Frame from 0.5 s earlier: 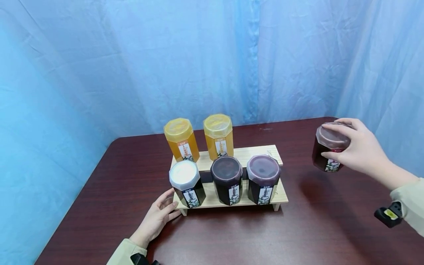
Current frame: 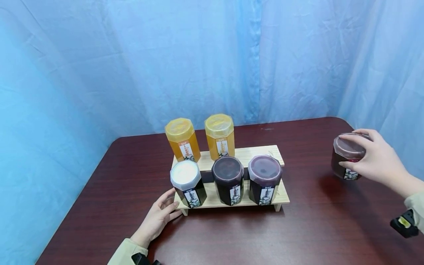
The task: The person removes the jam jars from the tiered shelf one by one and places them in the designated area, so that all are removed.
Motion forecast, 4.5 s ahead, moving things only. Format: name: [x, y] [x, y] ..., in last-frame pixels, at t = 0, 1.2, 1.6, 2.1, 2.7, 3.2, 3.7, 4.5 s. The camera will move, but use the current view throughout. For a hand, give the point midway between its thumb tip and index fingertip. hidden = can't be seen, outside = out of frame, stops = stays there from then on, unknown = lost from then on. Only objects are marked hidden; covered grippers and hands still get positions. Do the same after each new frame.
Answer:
dark red jam jar with pink label: [348, 156] [364, 160] stops
right hand: [343, 152] [363, 154] [368, 154] [368, 155] [371, 156] [366, 152] [339, 145] [298, 136]

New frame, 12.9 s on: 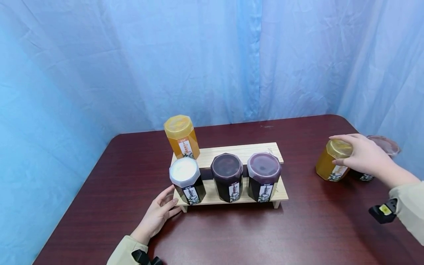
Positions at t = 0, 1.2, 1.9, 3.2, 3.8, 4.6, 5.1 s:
right hand: [331, 150] [335, 150] [338, 150] [319, 152] [293, 153] [234, 143] [210, 136]

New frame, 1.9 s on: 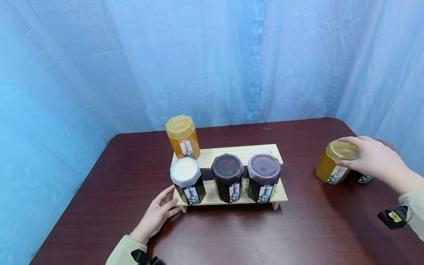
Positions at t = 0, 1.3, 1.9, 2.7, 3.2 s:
right hand: [337, 152] [318, 154] [293, 154] [235, 144] [212, 137]

